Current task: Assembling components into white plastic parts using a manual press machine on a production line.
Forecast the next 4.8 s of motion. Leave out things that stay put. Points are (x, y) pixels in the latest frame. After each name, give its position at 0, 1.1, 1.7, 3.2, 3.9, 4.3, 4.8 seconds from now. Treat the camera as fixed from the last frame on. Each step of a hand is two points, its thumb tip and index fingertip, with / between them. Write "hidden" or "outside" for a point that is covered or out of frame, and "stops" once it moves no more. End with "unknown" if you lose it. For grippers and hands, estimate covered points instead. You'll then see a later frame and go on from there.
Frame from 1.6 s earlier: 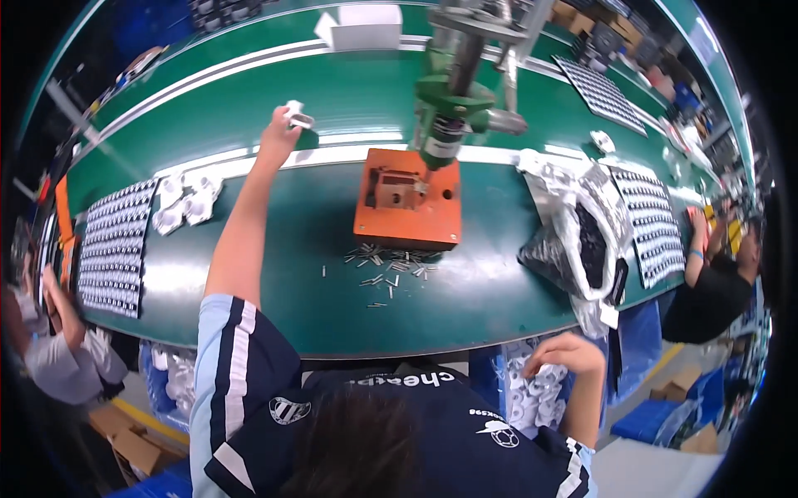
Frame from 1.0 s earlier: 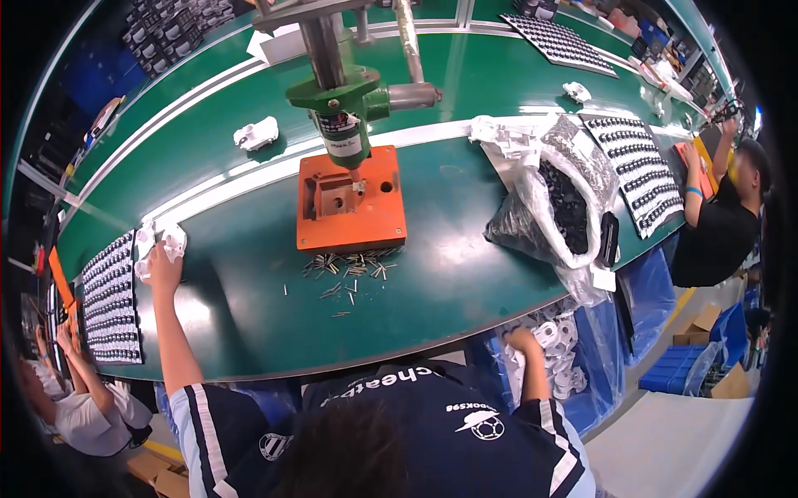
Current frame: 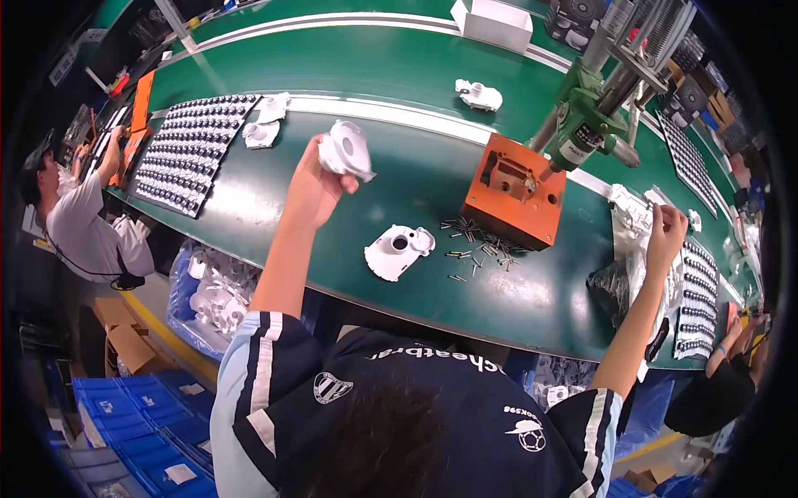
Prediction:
white plastic housing: (347, 151) (501, 248) (541, 211) (519, 178) stops
left hand: (327, 148)/(339, 136) (478, 231)/(482, 239) (495, 221)/(500, 206) (506, 225)/(511, 189) stops
right hand: (656, 208)/(658, 208) (474, 274)/(499, 248) (597, 265)/(617, 242) (535, 192)/(537, 186) (520, 271)/(522, 266) (533, 277)/(536, 272) (543, 184)/(545, 180)

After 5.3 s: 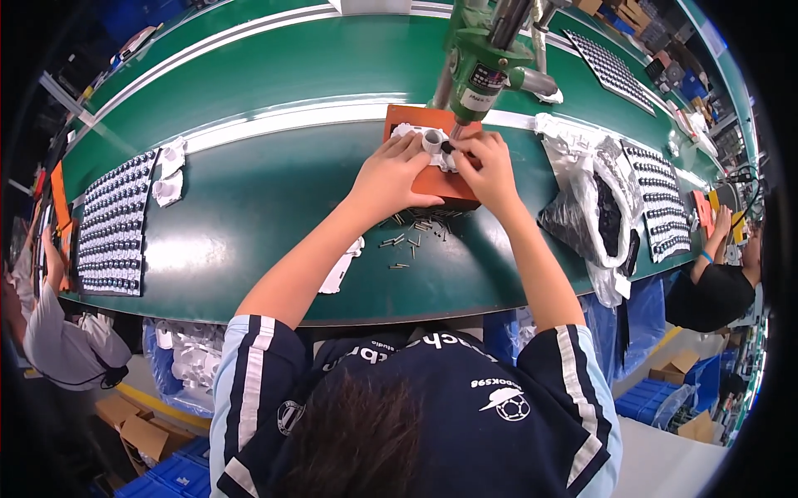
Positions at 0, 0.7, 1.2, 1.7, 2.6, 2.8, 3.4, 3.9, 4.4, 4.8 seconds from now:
white plastic housing: (428, 144) (429, 144) (438, 139) (459, 153) (326, 57) stops
white plastic housing: (342, 266) (342, 266) (342, 266) (342, 266) (342, 266) (364, 282) (363, 239) (367, 227) (397, 264) (408, 260)
white plastic cover plate: hidden hidden hidden hidden (542, 127) (542, 127) (550, 141) (574, 154) (424, 248) (426, 254)
metal press lever with red knob: (540, 44) (540, 44) (609, 122) (584, 57) (539, 36) stops
left hand: (435, 197)/(424, 154) (434, 198)/(423, 154) (433, 200)/(412, 137) (436, 156)/(437, 120) (339, 191)/(319, 157) (353, 270)/(336, 239) (330, 217)/(342, 201) (354, 208)/(371, 192) (406, 244)/(409, 223) (405, 241)/(402, 224)
right hand: (454, 157)/(458, 144) (573, 27)/(555, 20) (647, 185)/(653, 190) (618, 5)/outside (551, 141)/(562, 136) (550, 141)/(564, 130) (557, 161)/(573, 138) (553, 170)/(579, 128) (406, 301)/(412, 229) (418, 315)/(425, 230)

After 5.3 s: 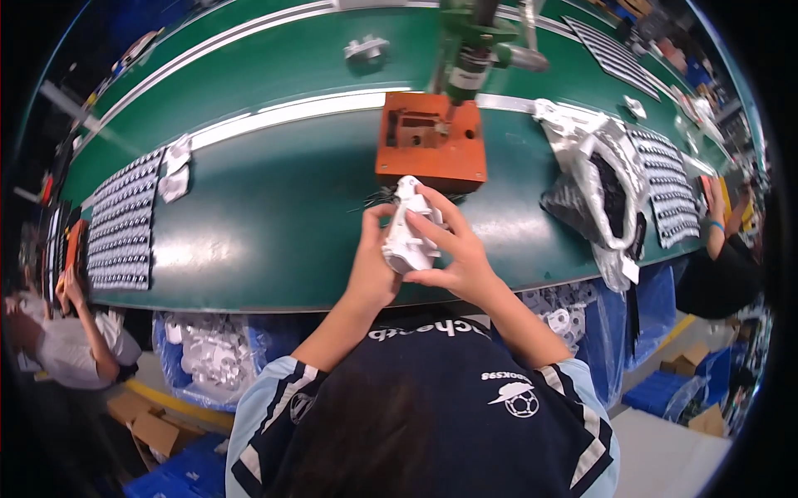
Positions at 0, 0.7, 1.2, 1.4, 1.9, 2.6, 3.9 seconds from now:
white plastic housing: (409, 228) (437, 135) (424, 127) (423, 128) (416, 128) (418, 131) (401, 136)
small black cap: hidden hidden (592, 162) (493, 133) (438, 127) stops
left hand: (401, 220)/(404, 216) (408, 152)/(409, 142) (409, 145)/(406, 139) (414, 147)/(409, 138) (426, 165)/(413, 129) (429, 165)/(412, 132) (433, 166)/(417, 128)
right hand: (406, 283)/(407, 214) (599, 205)/(598, 200) (596, 178)/(595, 167) (500, 139)/(495, 130) (442, 145)/(443, 132) (420, 224)/(421, 220) (455, 148)/(450, 129)

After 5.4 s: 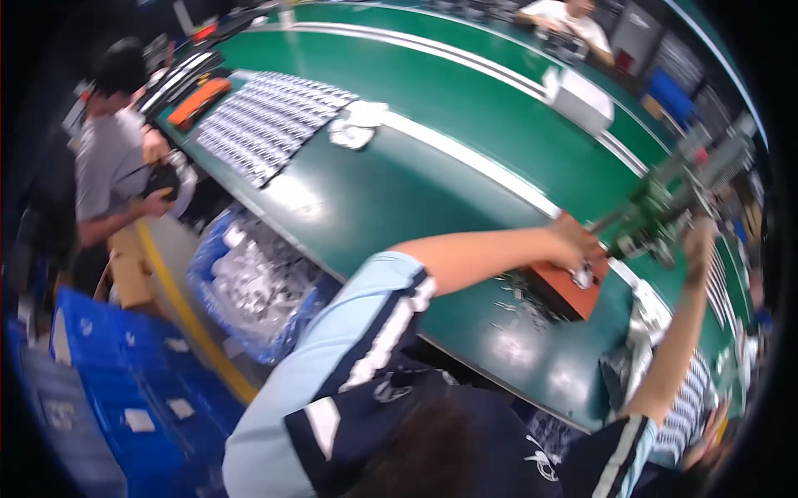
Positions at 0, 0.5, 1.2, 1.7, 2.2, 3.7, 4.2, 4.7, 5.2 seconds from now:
white plastic housing: (581, 270) (603, 252) (678, 247) stops
white plastic housing: (352, 134) (352, 134) (352, 134) (354, 169) (498, 294) (581, 364) (598, 307) (589, 256) (579, 248)
white plastic cover plate: hidden (638, 280) (628, 298) (614, 321) (518, 290) hidden hidden hidden hidden
metal press lever with red knob: (698, 214) (676, 211) stops
left hand: (585, 269)/(594, 250) (560, 245)/(555, 220) (391, 125)/(378, 113) (350, 164)/(331, 166) (484, 299)/(489, 275) (498, 348)/(514, 327) (541, 296)/(543, 287) (552, 253)/(555, 250) (551, 253)/(555, 250)
right hand: (711, 225)/(699, 208) (631, 283)/(645, 276) (620, 300)/(634, 294) (613, 326)/(617, 313) (521, 311)/(525, 276) (510, 368)/(534, 313) (601, 341)/(624, 323) (634, 372)/(635, 369) (634, 386)/(638, 378)

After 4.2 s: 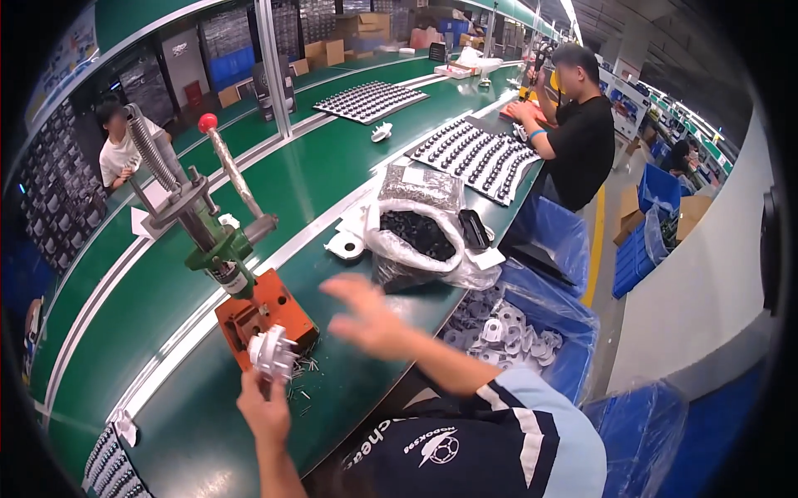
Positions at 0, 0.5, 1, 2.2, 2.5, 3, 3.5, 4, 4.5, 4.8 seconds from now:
white plastic housing: (272, 354) (252, 313) (249, 313) (247, 321) stops
small black cap: hidden hidden (435, 240) (270, 304) stops
left hand: (276, 372)/(270, 366) (255, 329)/(252, 326) (255, 329)/(255, 324) (285, 344)/(254, 322) stops
right hand: (342, 318)/(336, 280) (423, 240)/(422, 236) (439, 241)/(432, 236) (273, 309)/(271, 304) (280, 313)/(273, 301) (325, 353)/(319, 347) (329, 350)/(331, 341) (317, 359)/(319, 353) stops

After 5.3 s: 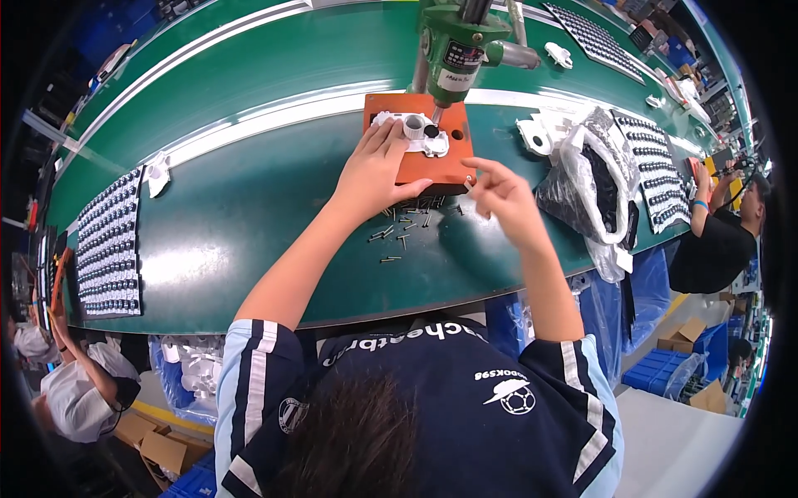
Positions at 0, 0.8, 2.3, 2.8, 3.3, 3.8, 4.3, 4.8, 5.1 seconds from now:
white plastic housing: (411, 132) (412, 129) (396, 126) (359, 127) (352, 160) (218, 89) (217, 47) stops
white plastic housing: (157, 174) (157, 174) (157, 174) (157, 174) (157, 174) (157, 174) (157, 174) (161, 177) (180, 169)
white plastic cover plate: (535, 137) (535, 137) (535, 137) (535, 137) (535, 137) (522, 135) (499, 154) (478, 159) (492, 163)
metal press lever with red knob: (519, 22) (519, 22) (521, 20) (540, 135) (497, 16) hidden hidden hidden hidden
small metal pin: (470, 182) (439, 122) hidden hidden hidden hidden hidden hidden hidden
right hand: (476, 192)/(465, 162) (437, 122)/(438, 115) outside (521, 301)/(549, 284) (503, 23)/(495, 15) (520, 153)/(530, 129) (538, 151)/(534, 135) (508, 180)/(512, 152) (522, 182)/(528, 158)

